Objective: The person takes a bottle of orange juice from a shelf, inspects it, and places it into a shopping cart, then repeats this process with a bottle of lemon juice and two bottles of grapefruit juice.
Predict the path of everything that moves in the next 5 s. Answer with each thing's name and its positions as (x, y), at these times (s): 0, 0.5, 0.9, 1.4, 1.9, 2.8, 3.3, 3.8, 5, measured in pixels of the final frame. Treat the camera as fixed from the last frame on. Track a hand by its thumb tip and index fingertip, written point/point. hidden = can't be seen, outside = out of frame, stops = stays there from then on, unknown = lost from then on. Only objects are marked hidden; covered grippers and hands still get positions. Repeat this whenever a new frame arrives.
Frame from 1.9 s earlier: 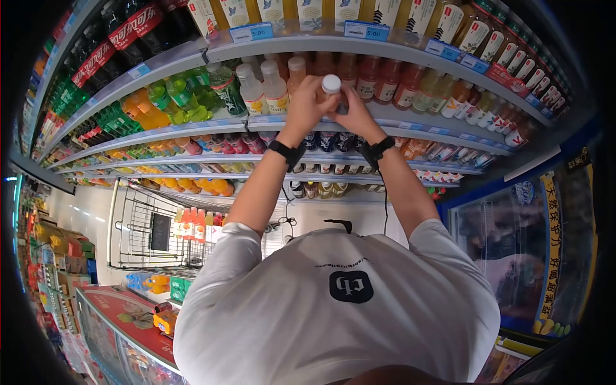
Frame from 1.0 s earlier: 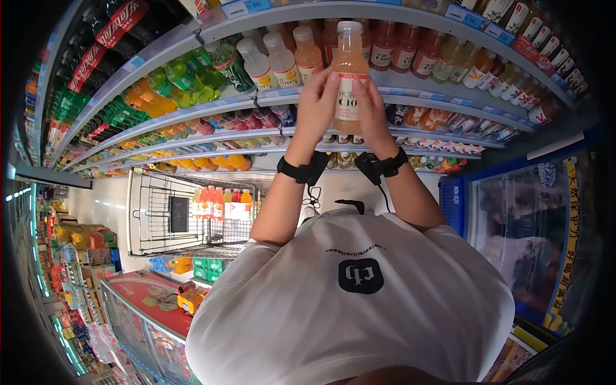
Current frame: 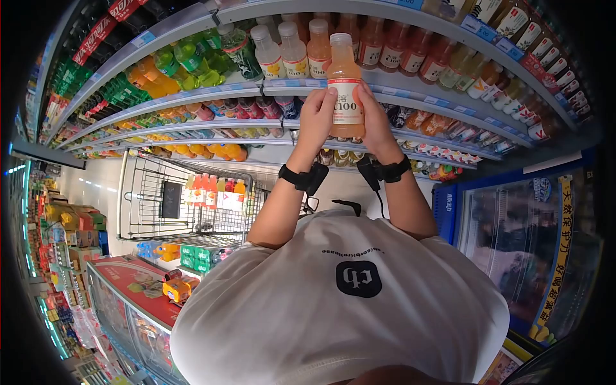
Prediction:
peach-colored C100 juice bottle with white cap: (345, 88) (346, 86) (345, 85) (348, 85) (346, 81) (366, 112) (328, 133) (198, 203) (191, 198)
left hand: (333, 91)/(338, 93) (342, 95)/(340, 86) (345, 95)/(341, 85) (335, 89)/(344, 84) (340, 88)/(342, 77) (371, 115)/(372, 108) (322, 154)/(314, 120) (184, 245)/(184, 213) (178, 214)/(182, 216)
right hand: (364, 85)/(349, 77) (362, 87)/(350, 80) (366, 82)/(355, 69) (361, 83)/(342, 84) (369, 83)/(351, 74) (387, 116)/(376, 98) (327, 137)/(325, 112) (183, 192)/(182, 187) (186, 183)/(188, 185)

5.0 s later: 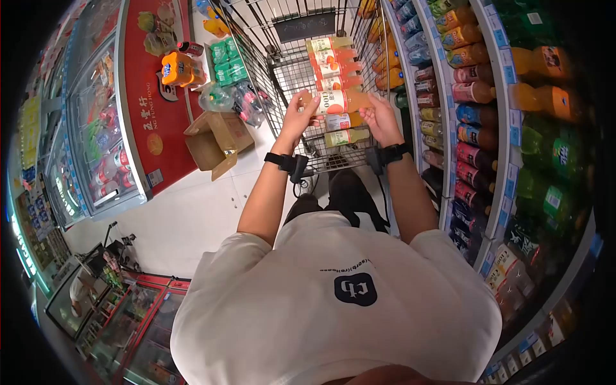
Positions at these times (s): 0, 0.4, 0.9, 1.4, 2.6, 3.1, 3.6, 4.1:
left hand: (317, 99)/(309, 92) (325, 91)/(318, 88) (327, 102)/(316, 96) (328, 106)/(321, 103) (315, 119)/(315, 118) (281, 175)/(281, 179) (289, 208)/(287, 208) (404, 226)/(400, 221)
right hand: (370, 94)/(366, 95) (360, 85)/(359, 86) (354, 91)/(355, 92) (349, 107)/(362, 95) (356, 127)/(354, 124) (376, 191)/(374, 187) (380, 263)/(376, 265) (411, 277)/(410, 275)

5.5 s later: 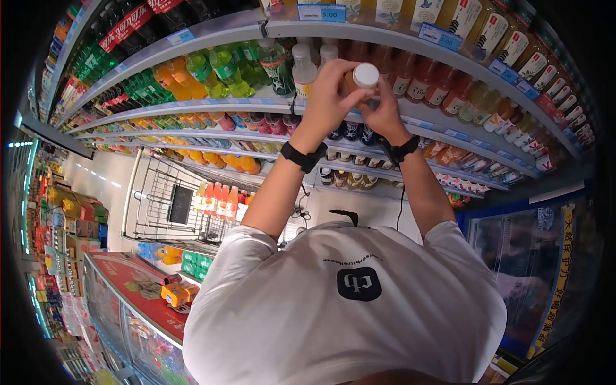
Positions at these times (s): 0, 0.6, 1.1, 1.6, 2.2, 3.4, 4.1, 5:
peach-colored C100 juice bottle with white cap: (359, 87) (308, 116) (306, 117) (308, 115) (304, 108) (313, 95) (314, 99) (328, 126)
left hand: (366, 92)/(357, 67) (295, 115)/(306, 113) (284, 118)/(304, 118) (291, 118)/(307, 115) (299, 114)/(294, 103) (294, 101)/(307, 91) (292, 103)/(312, 94) (338, 132)/(333, 123)
right hand: (355, 101)/(367, 73) (314, 111)/(303, 111) (322, 108)/(304, 111) (322, 106)/(307, 106) (319, 108)/(304, 104) (330, 99)/(325, 82) (327, 103)/(319, 89) (350, 129)/(340, 110)

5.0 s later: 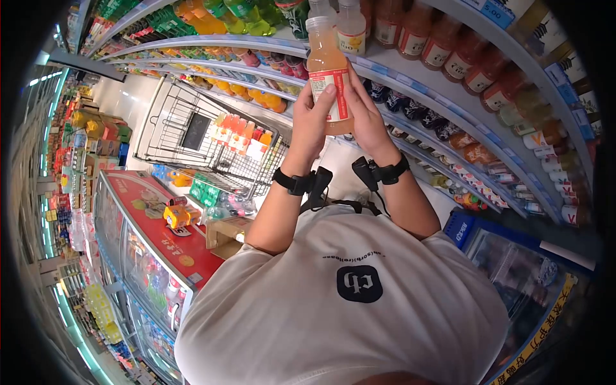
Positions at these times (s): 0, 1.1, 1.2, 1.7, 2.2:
peach-colored C100 juice bottle with white cap: (329, 78) (215, 100) (209, 104) (219, 111) (223, 94)
left hand: (332, 87)/(333, 76) (209, 109)/(216, 93) (207, 112)/(212, 99) (199, 115)/(226, 103) (220, 111)/(220, 101)
right hand: (348, 86)/(345, 63) (216, 97)/(221, 79) (210, 102)/(214, 87) (214, 93)/(215, 83) (225, 58)/(227, 56)

